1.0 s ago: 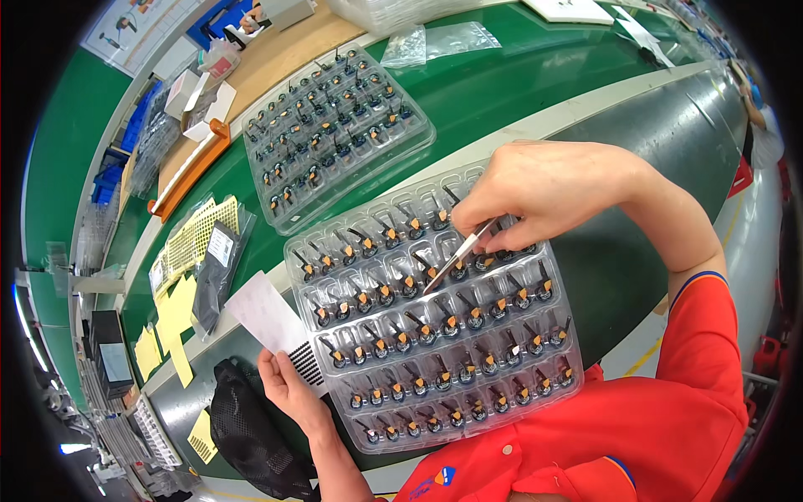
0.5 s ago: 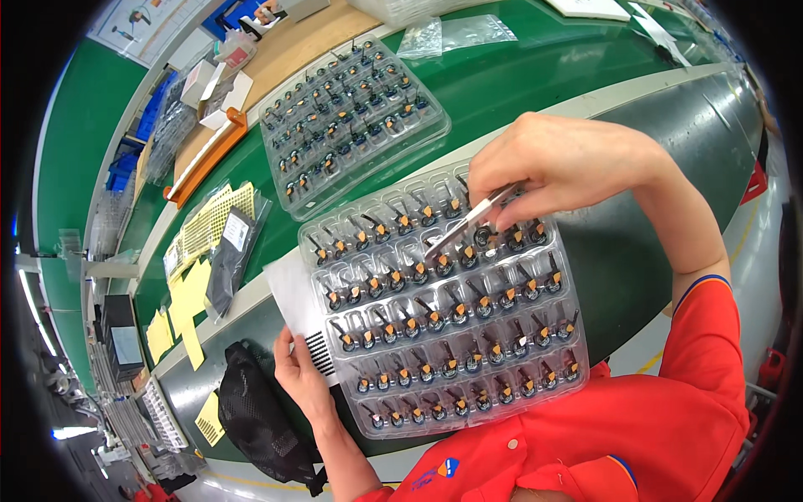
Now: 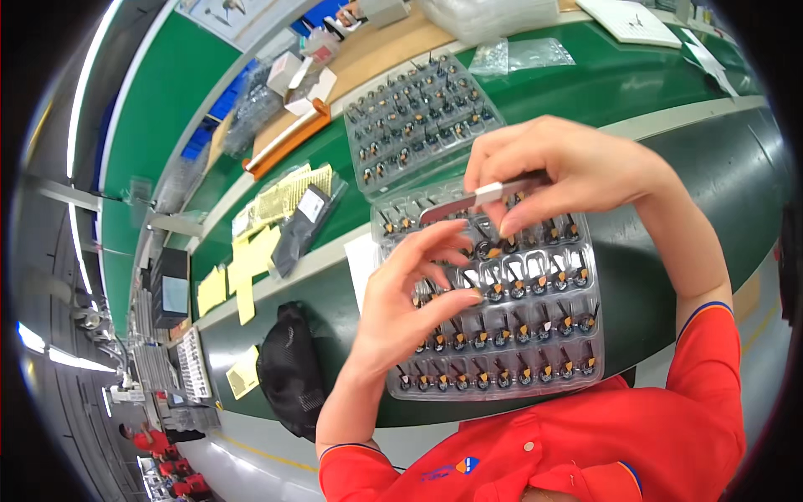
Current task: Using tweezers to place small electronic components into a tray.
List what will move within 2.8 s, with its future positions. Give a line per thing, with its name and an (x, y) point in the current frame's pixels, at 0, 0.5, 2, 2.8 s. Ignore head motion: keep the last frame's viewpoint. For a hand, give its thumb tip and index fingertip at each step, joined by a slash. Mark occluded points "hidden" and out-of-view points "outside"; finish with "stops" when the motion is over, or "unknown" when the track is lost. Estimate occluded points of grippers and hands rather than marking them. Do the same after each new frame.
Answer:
metal tweezers: (484, 196) (466, 199) (464, 196) (501, 173)
small black component with orange tab: (491, 250) (476, 256) (476, 260) (505, 233)
left hand: (467, 290)/(454, 233) (481, 276)/(470, 242) (482, 278)/(464, 257) (477, 262)/(457, 231)
right hand: (520, 232)/(515, 213) (494, 235)/(487, 215) (480, 241)/(485, 228) (511, 225)/(511, 214)

